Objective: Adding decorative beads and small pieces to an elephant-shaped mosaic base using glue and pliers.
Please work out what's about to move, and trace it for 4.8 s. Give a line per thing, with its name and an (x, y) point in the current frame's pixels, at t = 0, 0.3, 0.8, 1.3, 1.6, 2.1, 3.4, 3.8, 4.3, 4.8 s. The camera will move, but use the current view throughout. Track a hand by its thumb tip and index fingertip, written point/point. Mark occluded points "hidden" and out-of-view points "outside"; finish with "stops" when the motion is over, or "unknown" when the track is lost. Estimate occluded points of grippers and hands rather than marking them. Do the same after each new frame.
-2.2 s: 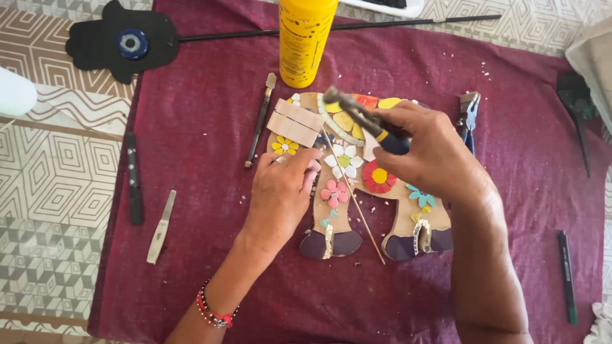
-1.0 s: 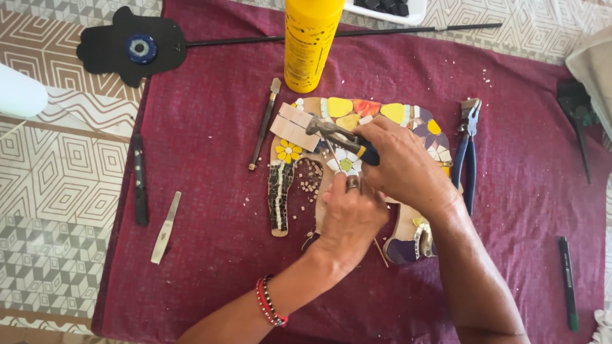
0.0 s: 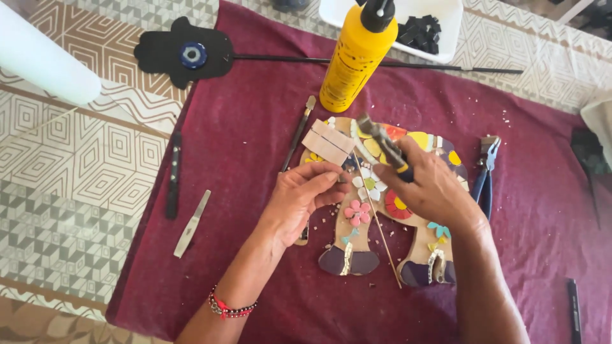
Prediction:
tile nippers with blue and yellow handles: (387, 148) (398, 181) (376, 161) (351, 164) (352, 152) (388, 160) (384, 170) (388, 173) (395, 167) (393, 173)
tiny dark mosaic piece: (340, 176) (340, 173) (349, 170) (360, 173) (351, 167) (336, 161) (335, 163) (336, 168) (338, 167) (340, 173)
left hand: (335, 176)/(340, 169) (333, 175)/(338, 164) (346, 177)/(349, 163) (359, 177)/(362, 167) (348, 170)/(352, 162) (329, 166)/(328, 155) (330, 170)/(332, 161) (334, 173)/(333, 164) (331, 173)/(335, 160) (336, 178)/(334, 168)
right hand: (375, 173)/(389, 161) (392, 226)/(370, 160) (385, 187)/(393, 153) (347, 209)/(370, 138) (384, 184)/(393, 148) (401, 183)/(403, 155) (403, 187)/(403, 160) (415, 177)/(421, 171) (419, 183)/(418, 161) (417, 191)/(411, 163)

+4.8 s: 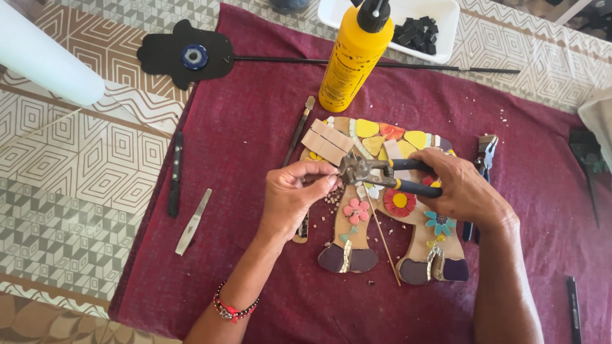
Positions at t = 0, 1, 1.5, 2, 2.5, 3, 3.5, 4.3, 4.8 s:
tile nippers with blue and yellow handles: (392, 175) (389, 177) (392, 177) (394, 154) (386, 155) (396, 148) (389, 150) (397, 147) (397, 147)
tiny dark mosaic piece: (339, 175) (340, 173) (341, 175) (340, 175) (301, 152) (298, 160) (305, 164) (302, 163) hidden
left hand: (336, 180)/(333, 170) (336, 178)/(340, 173) (340, 178)/(339, 174) (335, 179)/(338, 172) (297, 157)/(298, 148) (296, 163)/(294, 159) (302, 167)/(304, 159) (304, 169)/(297, 159) (281, 177)/(294, 154)
right hand: (416, 193)/(410, 165) (410, 194)/(406, 172) (414, 191)/(412, 177) (404, 185)/(417, 149) (391, 192)/(407, 146) (399, 185)/(419, 144) (382, 199)/(422, 130) (308, 162)/(302, 162) (312, 167)/(309, 170)

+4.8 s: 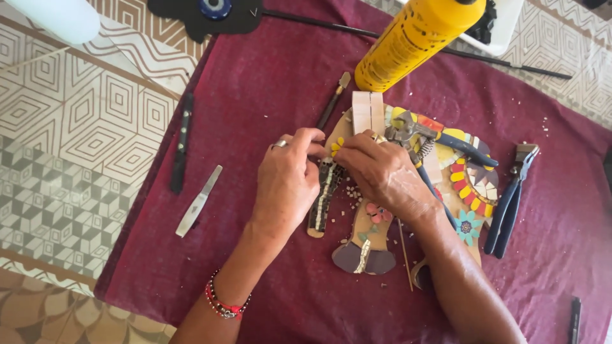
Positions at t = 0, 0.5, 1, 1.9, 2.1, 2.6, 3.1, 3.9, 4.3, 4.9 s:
yellow glue bottle: (413, 38) (413, 38) (413, 38) (413, 38) (413, 38) (413, 38) (413, 38) (413, 38) (429, 38) (475, 46)
left hand: (305, 162)/(324, 138) (308, 164)/(324, 134) (309, 165)/(324, 131) (310, 167)/(325, 128) (310, 166)/(324, 128) (311, 167)/(325, 128) (304, 163)/(321, 122) (357, 122)/(355, 76) (421, 74)/outside (364, 105)/(378, 52)
right hand: (344, 157)/(339, 160) (343, 161)/(339, 159) (346, 159)/(343, 161) (351, 159)/(330, 161) (351, 156)/(333, 159) (352, 160)/(339, 164) (354, 155)/(337, 161) (375, 137)/(365, 129) (458, 93)/(380, 103) (439, 92)/(434, 34)

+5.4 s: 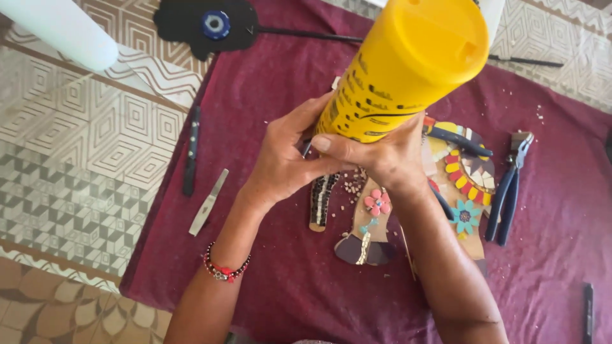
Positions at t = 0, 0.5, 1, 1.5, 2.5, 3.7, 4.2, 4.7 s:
yellow glue bottle: (397, 76) (390, 78) (386, 77) stops
left hand: (353, 158)/(342, 95) (354, 160)/(342, 101) (351, 158)/(344, 106) (350, 157)/(344, 107) (350, 157)/(343, 109) (348, 156)/(343, 104) stops
right hand: (316, 140)/(333, 106) (317, 140)/(331, 98) (317, 132)/(334, 100) (317, 129)/(334, 100) (317, 127)/(336, 97) stops

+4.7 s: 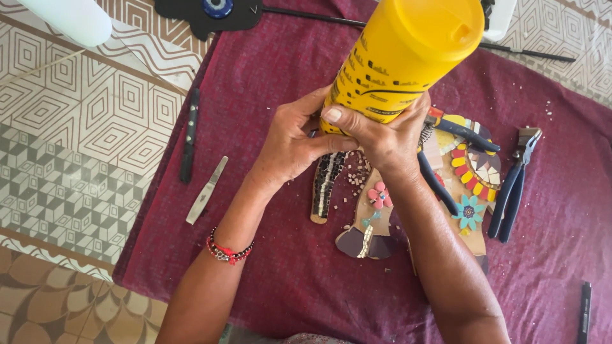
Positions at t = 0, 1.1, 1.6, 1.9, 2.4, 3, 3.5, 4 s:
yellow glue bottle: (398, 62) (399, 64) (400, 69) (404, 71) (401, 67) (418, 67) (395, 205) (400, 137)
left hand: (359, 143)/(353, 88) (358, 140)/(354, 87) (356, 142)/(351, 87) (356, 143)/(352, 85) (358, 144)/(353, 90) (363, 152)/(356, 85) (353, 173)/(357, 113) (386, 201)/(381, 130)
right hand: (325, 109)/(345, 86) (325, 110)/(346, 87) (323, 111)/(345, 82) (325, 115)/(348, 86) (324, 113)/(347, 79) (326, 114)/(345, 85) (372, 185)/(371, 155) (408, 118)/(394, 112)

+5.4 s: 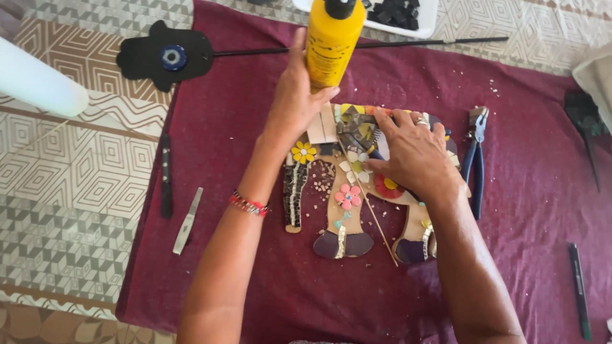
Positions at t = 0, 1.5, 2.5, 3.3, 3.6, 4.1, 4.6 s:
tile nippers with blue and yellow handles: (368, 131) (367, 169) (357, 153) stops
tiny mosaic chip: hidden hidden hidden (326, 183) (321, 192) (300, 183) (295, 169)
left hand: (340, 90)/(302, 26) (317, 191)/(315, 192) (339, 192)/(342, 194) (324, 185)/(315, 176) (324, 197)/(310, 191) (303, 190)/(293, 183) (295, 174)/(279, 167)
right hand: (365, 165)/(369, 110) (342, 185)/(374, 148) (338, 176)/(333, 170) (332, 187)/(326, 179) (330, 200)/(324, 195) (305, 184)/(301, 182) (297, 168)/(294, 167)

